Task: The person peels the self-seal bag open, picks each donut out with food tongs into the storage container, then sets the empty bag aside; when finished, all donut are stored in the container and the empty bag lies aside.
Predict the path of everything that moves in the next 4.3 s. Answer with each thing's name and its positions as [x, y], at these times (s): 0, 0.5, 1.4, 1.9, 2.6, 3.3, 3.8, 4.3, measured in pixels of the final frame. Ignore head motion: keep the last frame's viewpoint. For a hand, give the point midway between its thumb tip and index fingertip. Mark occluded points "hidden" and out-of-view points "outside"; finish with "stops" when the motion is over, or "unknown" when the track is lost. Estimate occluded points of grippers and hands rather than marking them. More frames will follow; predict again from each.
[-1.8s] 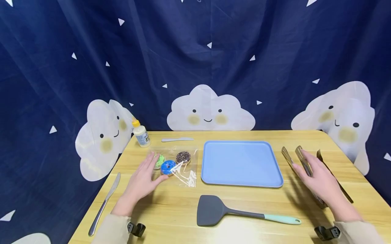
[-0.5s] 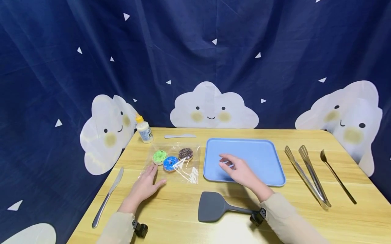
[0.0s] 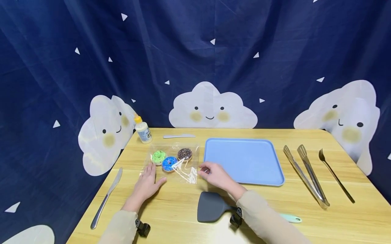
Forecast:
right hand: [197, 171] [191, 180] [189, 185] [189, 184] [189, 184] [194, 184] [192, 186] [194, 181]

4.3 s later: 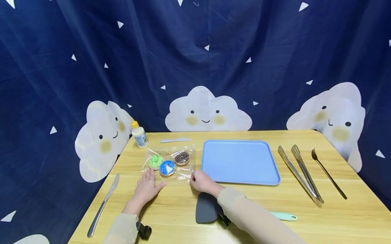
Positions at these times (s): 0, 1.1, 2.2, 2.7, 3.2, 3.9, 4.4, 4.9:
right hand: [192, 183] [194, 178] [193, 177] [194, 177] [191, 178] [190, 178] [191, 179] [202, 175]

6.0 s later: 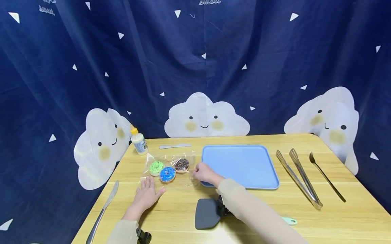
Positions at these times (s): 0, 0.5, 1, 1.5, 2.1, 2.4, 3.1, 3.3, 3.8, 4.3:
right hand: [195, 177] [201, 175] [195, 172] [196, 171] [189, 168] [194, 168] [200, 168] [199, 167] [195, 163] [193, 163]

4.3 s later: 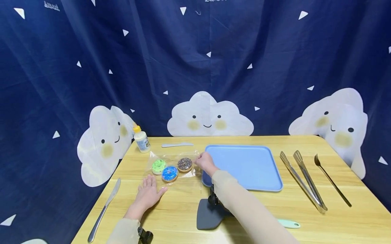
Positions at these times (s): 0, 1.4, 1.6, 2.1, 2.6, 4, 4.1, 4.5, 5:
right hand: [195, 163] [199, 158] [195, 159] [198, 159] [201, 159] [208, 155] [209, 155] [221, 156] [246, 158]

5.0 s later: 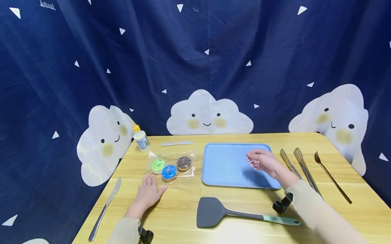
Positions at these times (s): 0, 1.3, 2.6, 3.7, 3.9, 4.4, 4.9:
metal food tongs: [304, 174] [304, 174] [303, 176] [306, 171] [303, 168] [287, 165] [281, 165]
right hand: [246, 156] [311, 170] [305, 175] [307, 174] [303, 172] [288, 169] [280, 168]

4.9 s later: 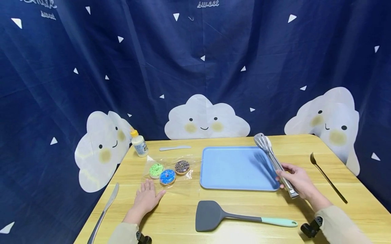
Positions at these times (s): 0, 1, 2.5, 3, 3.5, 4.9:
metal food tongs: [277, 165] [245, 163] [225, 177] [226, 178] [220, 177] [211, 173]
right hand: [276, 169] [245, 166] [226, 180] [225, 181] [220, 180] [212, 176]

